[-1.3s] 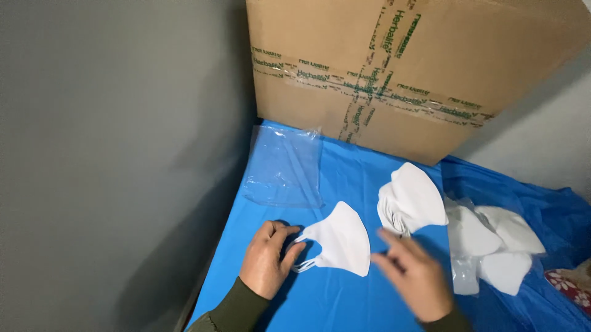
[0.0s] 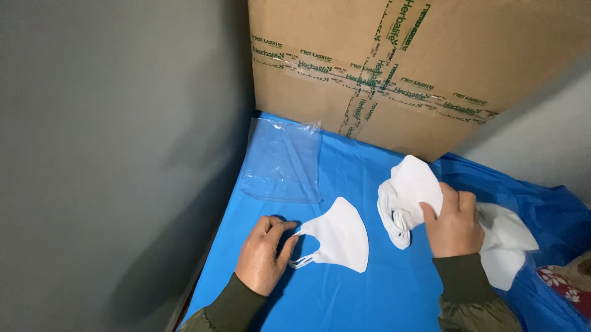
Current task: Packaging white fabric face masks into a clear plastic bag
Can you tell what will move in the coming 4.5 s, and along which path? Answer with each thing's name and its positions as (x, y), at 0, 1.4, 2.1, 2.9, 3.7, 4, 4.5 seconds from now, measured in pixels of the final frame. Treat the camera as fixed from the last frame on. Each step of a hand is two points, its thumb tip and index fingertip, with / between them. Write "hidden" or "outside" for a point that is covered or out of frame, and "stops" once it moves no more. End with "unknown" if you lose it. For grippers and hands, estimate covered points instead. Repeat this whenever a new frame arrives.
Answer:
white fabric face mask: (416, 188) (341, 235) (338, 233) (338, 233) hidden hidden hidden
white fabric face mask: hidden (418, 195) (418, 195) (413, 189) (360, 224) (343, 229) (338, 230)
left hand: (296, 237)/(294, 222) (296, 238)/(301, 223) (297, 239)/(295, 222) (294, 234)/(292, 216) (307, 258)/(286, 198) (292, 233)/(293, 209) (291, 237)/(295, 222)
right hand: (425, 206)/(442, 187) (365, 250)/(369, 219) (368, 245)/(366, 225) (417, 209)/(440, 182) (390, 242)/(391, 223) (369, 240)/(372, 212) (360, 241)/(358, 224)

